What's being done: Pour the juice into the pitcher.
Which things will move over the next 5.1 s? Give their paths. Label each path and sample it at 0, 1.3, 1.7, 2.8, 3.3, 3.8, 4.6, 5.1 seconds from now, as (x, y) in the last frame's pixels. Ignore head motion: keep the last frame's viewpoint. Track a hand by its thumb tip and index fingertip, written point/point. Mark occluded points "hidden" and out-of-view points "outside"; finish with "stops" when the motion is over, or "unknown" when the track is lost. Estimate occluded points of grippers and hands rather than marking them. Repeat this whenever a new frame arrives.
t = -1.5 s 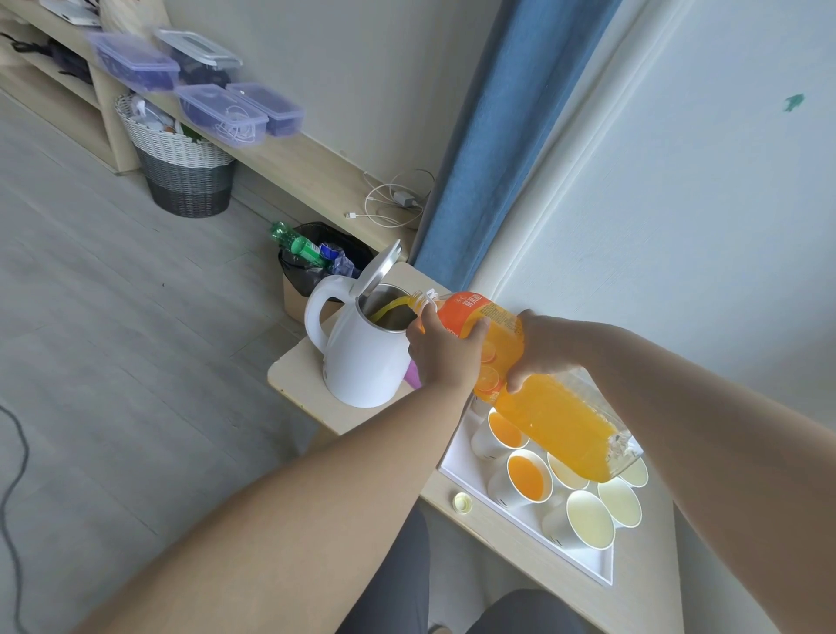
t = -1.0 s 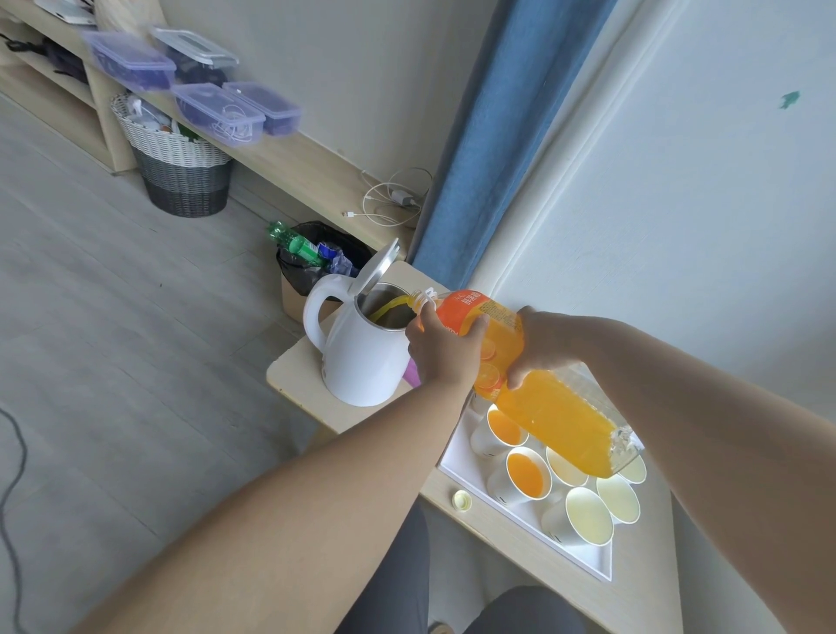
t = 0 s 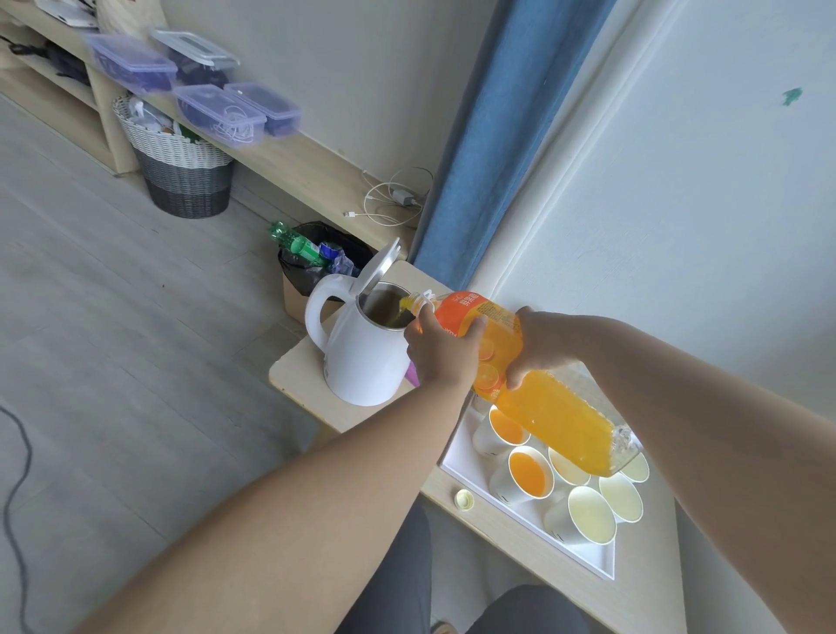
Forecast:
orange juice bottle: (522, 379) (519, 381) (516, 381) (454, 373) (409, 421) (394, 442) (457, 460) (499, 463)
white bottle cap: (464, 499) (464, 499) (464, 499) (464, 499) (464, 499) (464, 499) (580, 414) (652, 415)
left hand: (479, 309)/(424, 297) (477, 311)/(422, 300) (475, 311)/(421, 297) (476, 385)/(457, 317) (430, 448)/(417, 364) (409, 467)/(403, 388) (481, 495)/(488, 391) (531, 502)/(536, 389)
right hand: (498, 392)/(506, 330) (494, 392)/(502, 331) (491, 393)/(500, 334) (442, 431)/(449, 359) (479, 528)/(490, 517) (451, 496)/(470, 498) (581, 433)/(567, 399) (610, 392)/(650, 435)

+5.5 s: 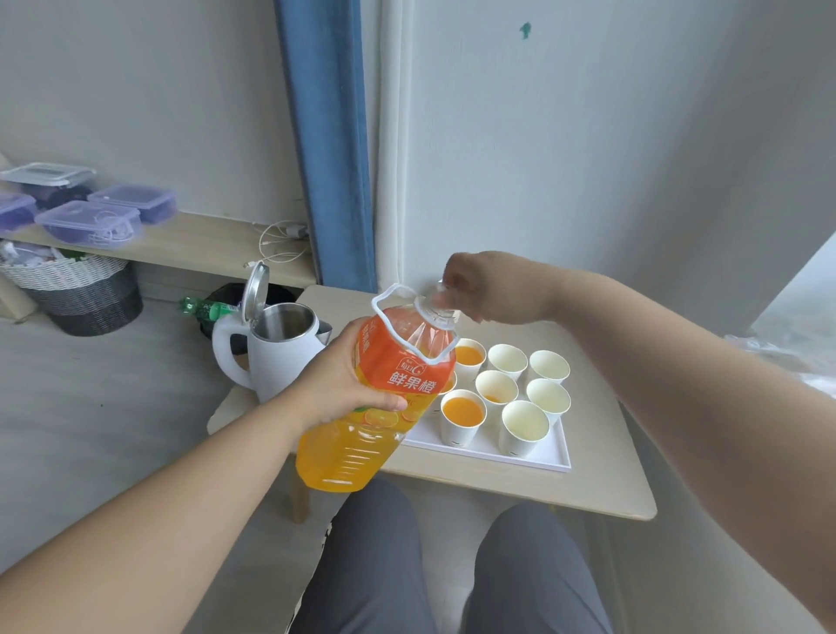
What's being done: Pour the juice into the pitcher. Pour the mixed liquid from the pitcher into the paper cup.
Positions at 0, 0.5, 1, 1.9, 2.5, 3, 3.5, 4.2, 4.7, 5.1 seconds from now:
orange juice bottle: (379, 395) (380, 386) (375, 385) (370, 394) (377, 414) (377, 294) (378, 221) (348, 251) stops
white bottle cap: (445, 290) (437, 287) (425, 287) (420, 295) (423, 308) (384, 181) (380, 144) (344, 202) stops
left hand: (409, 408)/(390, 324) (412, 396)/(387, 317) (394, 401)/(383, 321) (391, 406)/(378, 325) (394, 427)/(388, 348) (400, 293)/(351, 237) (399, 212)/(357, 188) (363, 252)/(330, 237) (361, 250)/(321, 240) (307, 232)/(310, 234)
right hand: (426, 295)/(450, 301) (427, 290)/(435, 279) (423, 294)/(409, 274) (403, 289)/(433, 289) (398, 295)/(441, 320) (405, 322)/(408, 305) (396, 220)/(388, 224) (366, 267)/(365, 257) (362, 261)/(365, 259) (317, 251)/(312, 254)

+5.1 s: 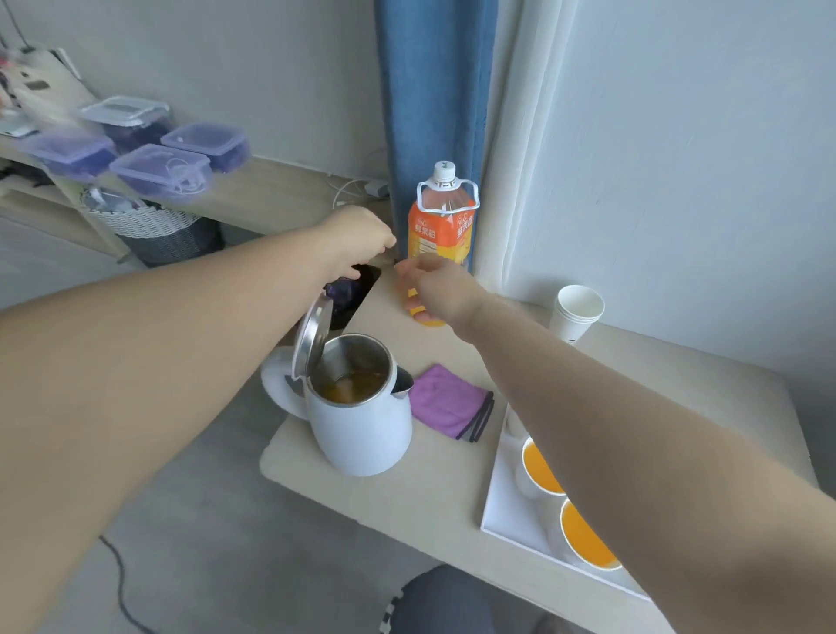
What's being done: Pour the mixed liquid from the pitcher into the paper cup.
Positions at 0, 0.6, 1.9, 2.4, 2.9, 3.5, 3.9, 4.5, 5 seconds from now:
white kettle pitcher with hinged lid: (357, 412) (350, 422) (372, 439) (385, 470) (384, 501) outside outside outside outside
left hand: (390, 240)/(395, 238) (301, 342)/(319, 327) (339, 481)/(336, 478) (360, 441)/(350, 392) (369, 452)/(354, 403) (608, 574)/(566, 480) outside outside outside
right hand: (404, 273)/(395, 271) (337, 357)/(343, 323) (320, 531)/(349, 500) (389, 505)/(421, 497) (409, 526)/(429, 535) outside outside outside outside

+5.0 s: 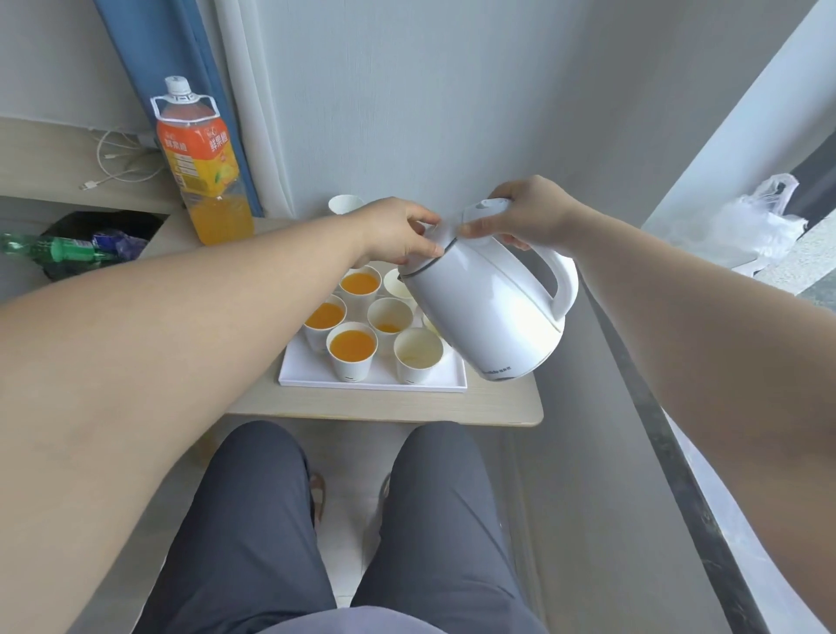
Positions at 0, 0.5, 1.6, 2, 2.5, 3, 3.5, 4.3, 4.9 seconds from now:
white kettle pitcher with hinged lid: (485, 298) (489, 297) (492, 292) (491, 289) (494, 286) (496, 287) (498, 285) stops
left hand: (443, 252)/(441, 220) (440, 256)/(438, 227) (434, 251)/(435, 224) (432, 246)/(434, 221) (433, 243)/(436, 218) (434, 243)/(440, 219) (435, 240)/(441, 214) stops
right hand: (459, 232)/(495, 224) (457, 236)/(490, 229) (451, 227)/(490, 218) (449, 224)/(488, 217) (451, 220)/(490, 212) (453, 221)/(489, 213) (453, 219)/(492, 211) (454, 216)/(492, 205) (449, 211)/(488, 204)

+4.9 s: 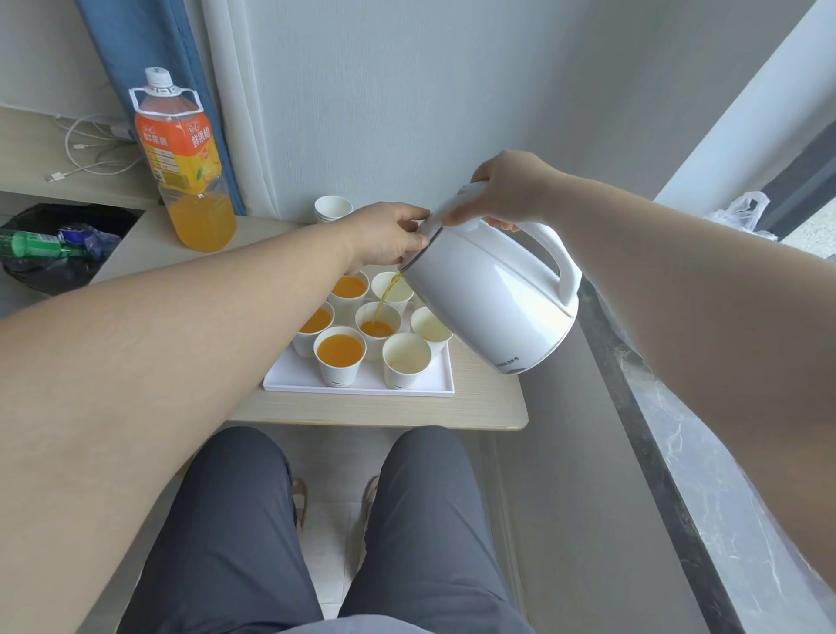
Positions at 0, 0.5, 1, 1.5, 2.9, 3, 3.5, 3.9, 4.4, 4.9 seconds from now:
white kettle pitcher with hinged lid: (491, 288) (491, 287) (488, 288) (490, 289) (492, 281) (493, 281) (484, 288) (477, 293) (488, 330) (499, 356)
left hand: (425, 241)/(435, 219) (424, 243)/(432, 220) (420, 245)/(433, 223) (421, 247)/(433, 224) (418, 244)/(431, 222) (419, 245)/(432, 223) (421, 245)/(428, 221) (433, 236)/(434, 210) (445, 277)/(445, 238) (439, 314)/(442, 284)
right hand: (444, 220)/(483, 213) (443, 221)/(483, 212) (438, 223)/(478, 214) (438, 225)/(476, 214) (436, 220)/(472, 210) (435, 220)/(473, 209) (440, 222)/(476, 218) (460, 222)/(497, 225) (467, 259)/(511, 259) (456, 297)/(486, 289)

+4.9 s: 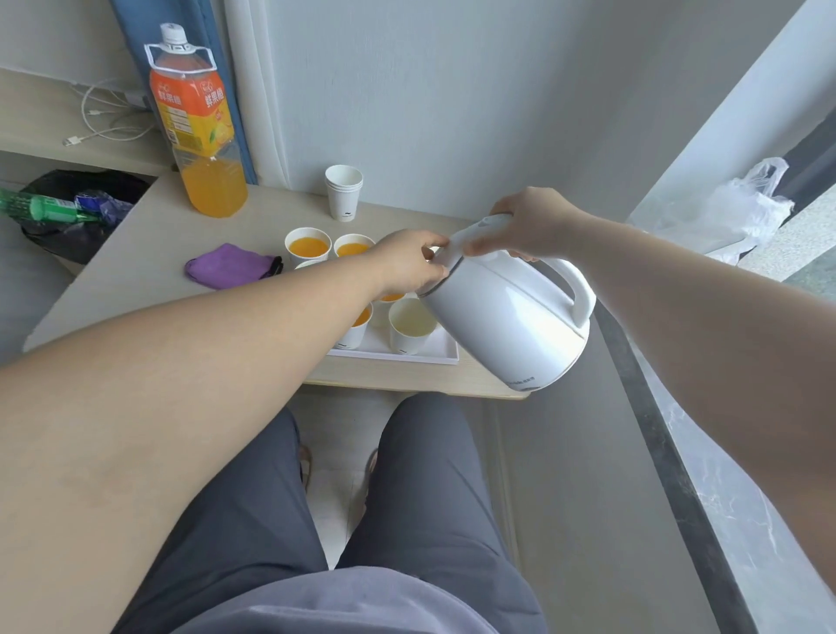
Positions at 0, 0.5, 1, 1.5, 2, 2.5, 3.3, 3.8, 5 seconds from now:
white kettle pitcher with hinged lid: (504, 311) (508, 313) (512, 307) (515, 298) (520, 296) (526, 297) (532, 291) (531, 291) (527, 283)
left hand: (446, 269)/(450, 242) (443, 278)/(449, 252) (445, 273)/(453, 244) (442, 266)/(455, 241) (444, 264)/(455, 239) (450, 267)/(461, 242) (455, 257)/(461, 236) (454, 256)/(459, 235) (446, 250)/(452, 228)
right hand: (464, 249)/(494, 243) (459, 255)/(487, 248) (458, 253)/(485, 244) (456, 244)/(484, 233) (458, 241)/(488, 232) (463, 243)/(493, 231) (466, 239)/(501, 227) (465, 238)/(503, 228) (457, 232)/(495, 219)

